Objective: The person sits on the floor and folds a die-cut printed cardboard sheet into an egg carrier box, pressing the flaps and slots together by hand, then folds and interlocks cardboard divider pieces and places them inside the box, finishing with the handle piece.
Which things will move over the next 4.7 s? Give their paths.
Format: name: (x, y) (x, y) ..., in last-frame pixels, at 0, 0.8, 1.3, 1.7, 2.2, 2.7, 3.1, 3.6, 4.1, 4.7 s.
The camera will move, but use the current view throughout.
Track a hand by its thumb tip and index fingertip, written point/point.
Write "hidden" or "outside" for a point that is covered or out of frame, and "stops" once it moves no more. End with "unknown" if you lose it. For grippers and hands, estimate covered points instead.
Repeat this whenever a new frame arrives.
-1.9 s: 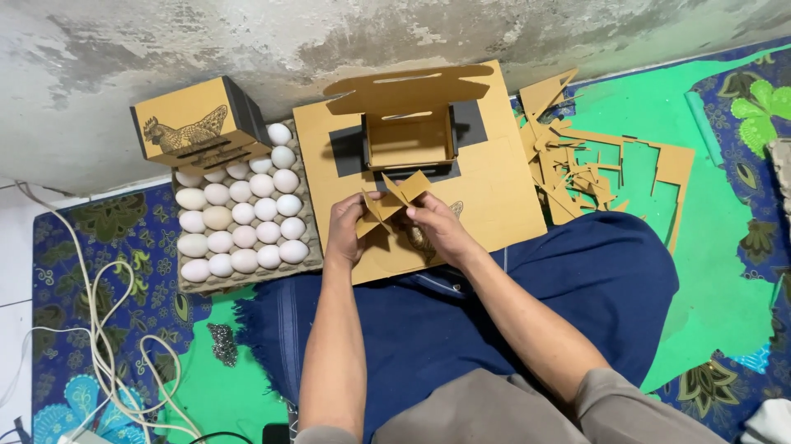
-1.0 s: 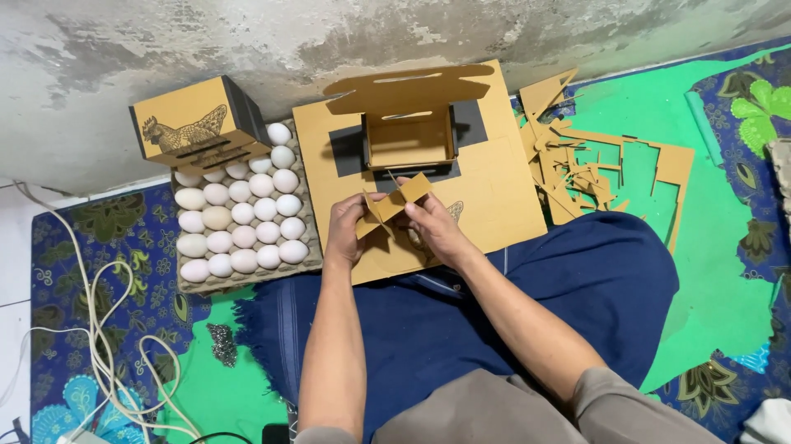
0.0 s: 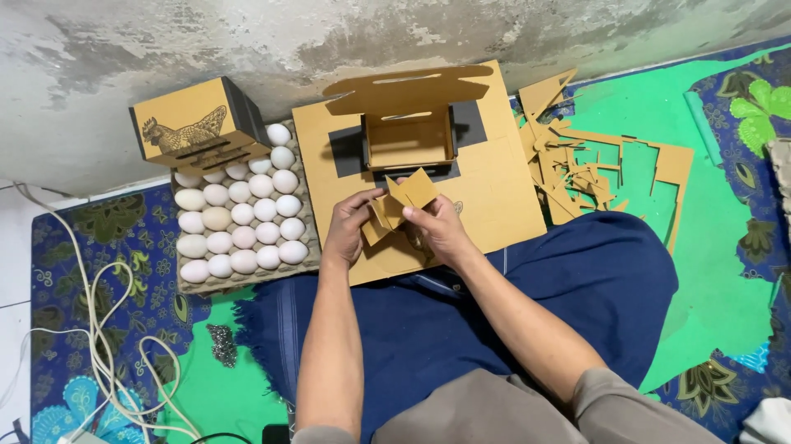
left hand: (375, 209)/(382, 191) (367, 203)/(376, 198) (367, 205)/(376, 202) (368, 204)/(376, 200) (368, 207)/(377, 200) (369, 207)/(378, 201) (369, 205)/(379, 201) (369, 208)/(379, 200) (368, 208)/(378, 200) (413, 250)/(398, 180)
right hand: (401, 213)/(403, 187) (387, 230)/(391, 191) (388, 231)/(391, 195) (388, 230)/(392, 193) (389, 232)/(392, 196) (390, 231)/(393, 192) (390, 230)/(393, 188) (390, 229)/(394, 191) (389, 233)/(394, 195) (405, 235)/(408, 186)

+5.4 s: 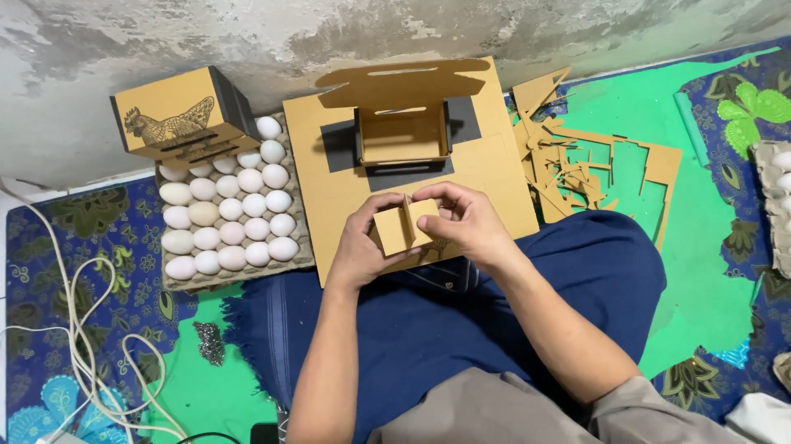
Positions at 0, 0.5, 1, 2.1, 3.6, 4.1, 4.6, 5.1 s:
right hand: (422, 226)/(421, 195) (420, 226)/(422, 195) (417, 227)/(420, 197) (418, 227)/(422, 198) (422, 223)/(427, 196) (422, 222)/(426, 195) (423, 223)/(426, 195) (406, 243)/(424, 243)

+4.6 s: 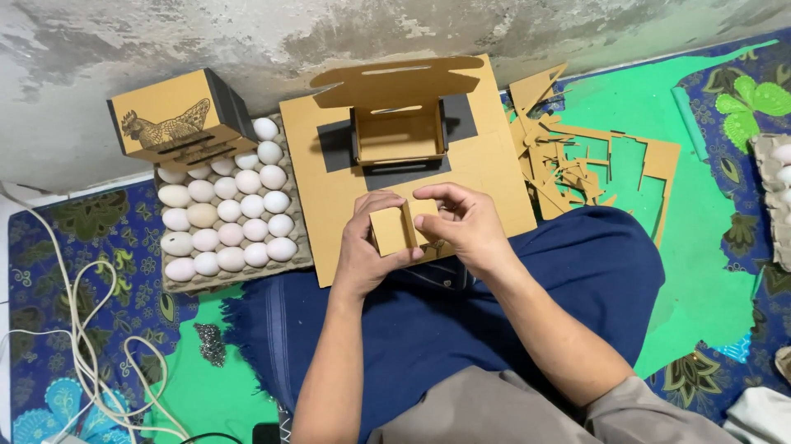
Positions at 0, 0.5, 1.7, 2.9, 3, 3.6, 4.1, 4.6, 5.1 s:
left hand: (429, 257)/(405, 203) (425, 250)/(403, 205) (426, 261)/(395, 190) (394, 230)/(396, 226) (395, 230)/(397, 227) (408, 259)/(394, 198) (408, 256)/(390, 195) (409, 257)/(393, 196) (411, 246)/(393, 196)
right hand: (419, 222)/(422, 194) (401, 243)/(420, 243) (426, 215)/(434, 187) (435, 226)/(429, 217) (435, 227)/(430, 221) (431, 226)/(430, 222) (422, 226)/(423, 196) (424, 226)/(413, 201) (424, 229)/(416, 204)

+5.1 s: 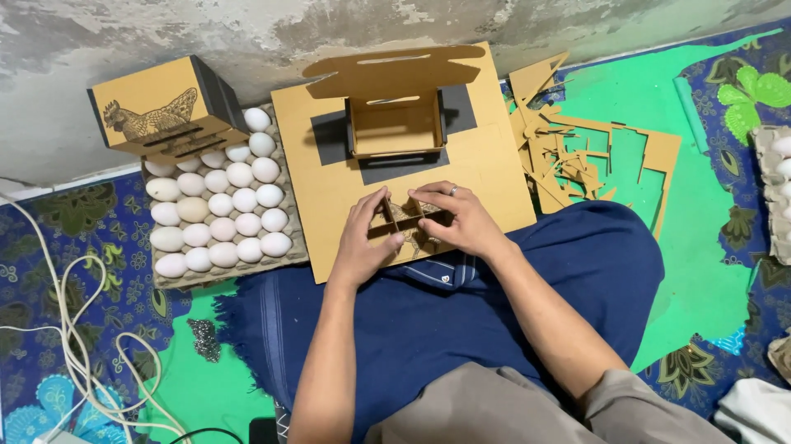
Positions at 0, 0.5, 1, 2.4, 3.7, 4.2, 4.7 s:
interlocking cardboard divider: (405, 222) (405, 221) (404, 221) (402, 120) (398, 188) stops
open cardboard egg carrier box: (395, 117) (395, 117) (395, 117) (395, 117) (396, 181) stops
left hand: (406, 243)/(387, 191) (400, 225)/(384, 186) (397, 221)/(378, 186) (360, 131)/(363, 112) (363, 202)/(366, 192) (386, 214)/(390, 188) (387, 210)/(383, 186)
right hand: (420, 225)/(411, 200) (419, 226)/(411, 201) (420, 225)/(413, 198) (444, 124)/(441, 112) (434, 181)/(430, 175) (432, 191)/(425, 174) (429, 187)/(423, 182)

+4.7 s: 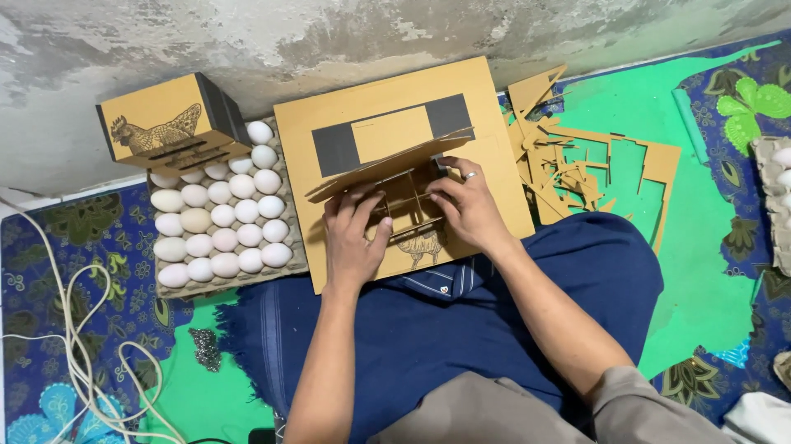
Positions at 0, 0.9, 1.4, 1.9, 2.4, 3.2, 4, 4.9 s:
left hand: (390, 220)/(387, 196) (395, 222)/(387, 201) (400, 220)/(386, 201) (403, 221)/(383, 203) (403, 223)/(386, 198) (364, 207)/(352, 192) (362, 204)/(364, 197) (363, 204)/(365, 198)
right hand: (433, 198)/(427, 192) (432, 198)/(426, 188) (417, 207)/(410, 192) (419, 208)/(408, 192) (424, 213)/(413, 192) (445, 188)/(446, 168) (437, 199)/(426, 180) (417, 213)/(417, 194)

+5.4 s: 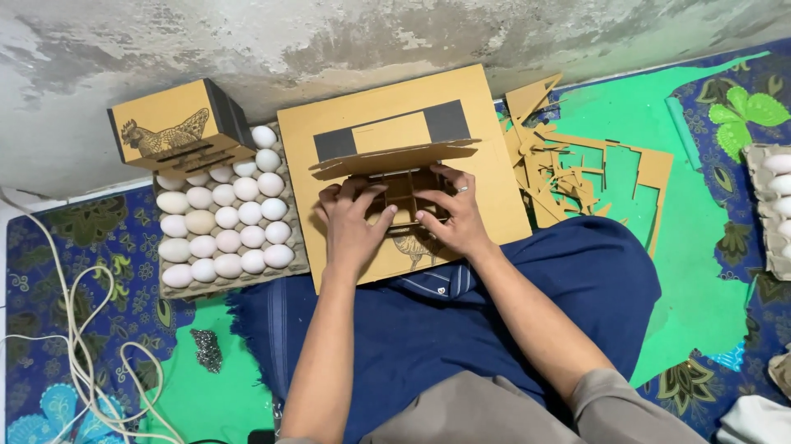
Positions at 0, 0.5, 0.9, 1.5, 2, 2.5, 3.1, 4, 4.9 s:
left hand: (396, 211)/(387, 191) (391, 210)/(387, 195) (394, 211)/(389, 201) (389, 207)/(386, 200) (390, 207)/(387, 196) (345, 201)/(352, 204) (344, 205)/(312, 174) (339, 210)/(345, 197) (357, 212)/(357, 210)
right hand: (417, 213)/(414, 194) (418, 210)/(413, 194) (416, 208)/(411, 196) (414, 205)/(411, 188) (411, 207)/(412, 187) (433, 193)/(437, 187) (455, 183)/(473, 154) (455, 182)/(452, 175) (450, 194)/(448, 185)

